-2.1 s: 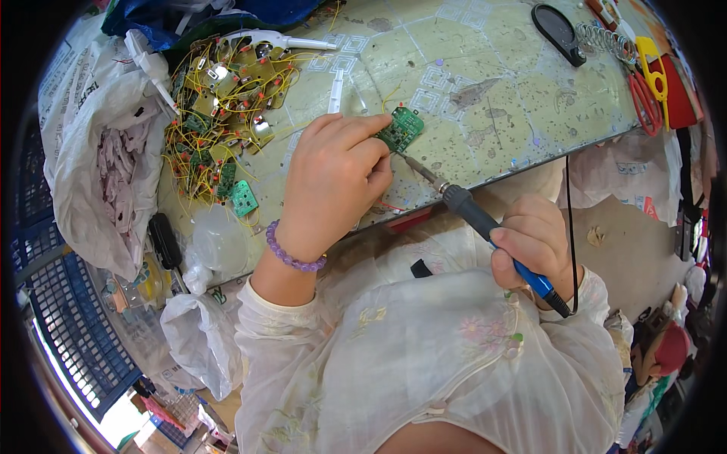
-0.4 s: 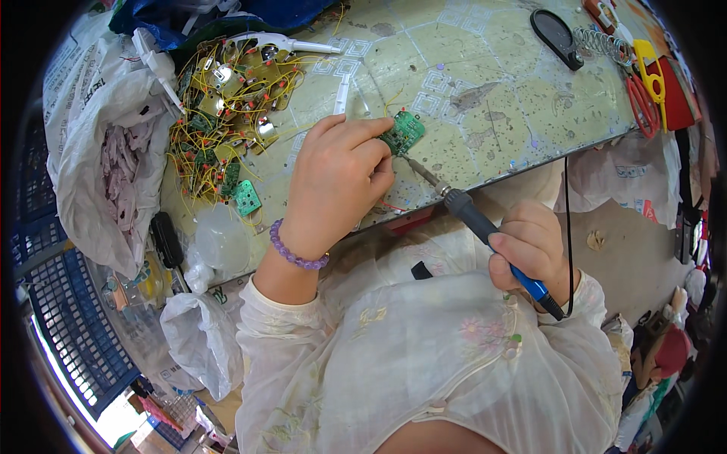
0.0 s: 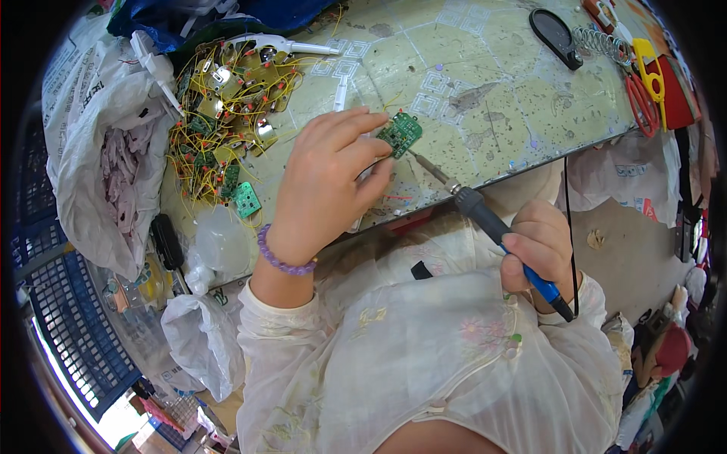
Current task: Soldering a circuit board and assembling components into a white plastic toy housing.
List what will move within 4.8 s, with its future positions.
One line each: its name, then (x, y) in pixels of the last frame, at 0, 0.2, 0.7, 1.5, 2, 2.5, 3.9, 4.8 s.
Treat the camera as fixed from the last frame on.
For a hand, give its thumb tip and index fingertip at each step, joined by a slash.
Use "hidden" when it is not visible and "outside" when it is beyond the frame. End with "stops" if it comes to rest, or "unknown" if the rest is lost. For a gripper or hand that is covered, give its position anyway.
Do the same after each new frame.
blue and black soldering iron: (492, 225) (510, 214) (513, 214) (498, 215) (491, 213) (489, 213) (687, 176) (631, 62)
left hand: (375, 161)/(380, 152) (364, 193)/(379, 180) (379, 173)/(386, 168) (382, 161)/(379, 157) (381, 161)/(379, 156) unknown
right hand: (498, 251)/(506, 240) (517, 247)/(528, 232) (524, 244)/(534, 227) (506, 238)/(516, 225) (498, 235)/(508, 221) (496, 236)/(505, 222) (698, 211)/(695, 199) (540, 110)/(551, 103)

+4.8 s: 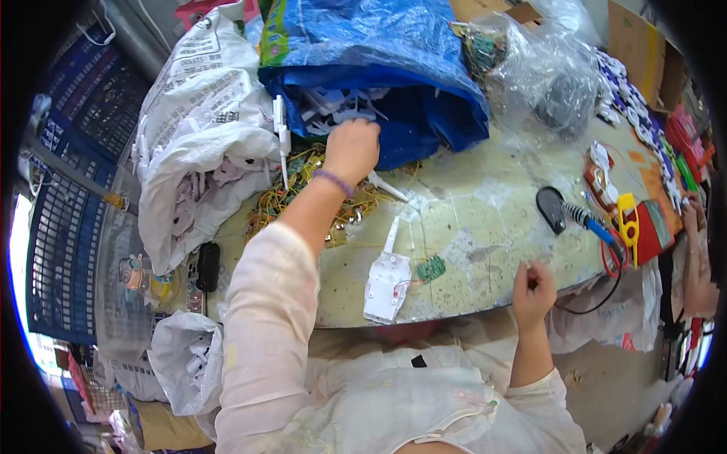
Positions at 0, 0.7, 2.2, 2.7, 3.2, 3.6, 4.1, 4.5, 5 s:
green circuit board with wires: (431, 269) hidden (393, 262) (398, 269) (390, 263) (395, 289) (407, 282) (415, 277) hidden
white toy housing shell with speaker: hidden (499, 232) (454, 254) (454, 254) (454, 254) (454, 254) (458, 266) (446, 274) (446, 274)
left hand: (371, 139)/(373, 139) (455, 277)/(457, 273) (390, 281)/(380, 230) (393, 292)/(397, 250) (389, 281)/(392, 245) (402, 276)/(406, 266) (409, 274)/(410, 269) (430, 274)/(428, 273) (437, 272)/(432, 271)
right hand: (526, 265)/(534, 260) (498, 266)/(515, 235) (416, 289)/(420, 248) (412, 278)/(410, 260) (415, 271)/(409, 262) (411, 272)/(407, 262) (455, 295)/(475, 255) (494, 280)/(521, 257) (609, 230)/(614, 227)

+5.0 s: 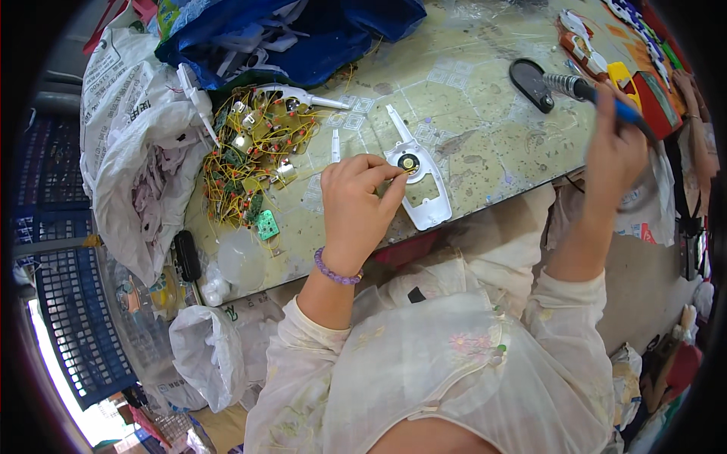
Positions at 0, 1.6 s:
blue and black soldering iron: (593, 94) (475, 215)
right hand: (614, 95)/(619, 94) (495, 244)/(500, 226)

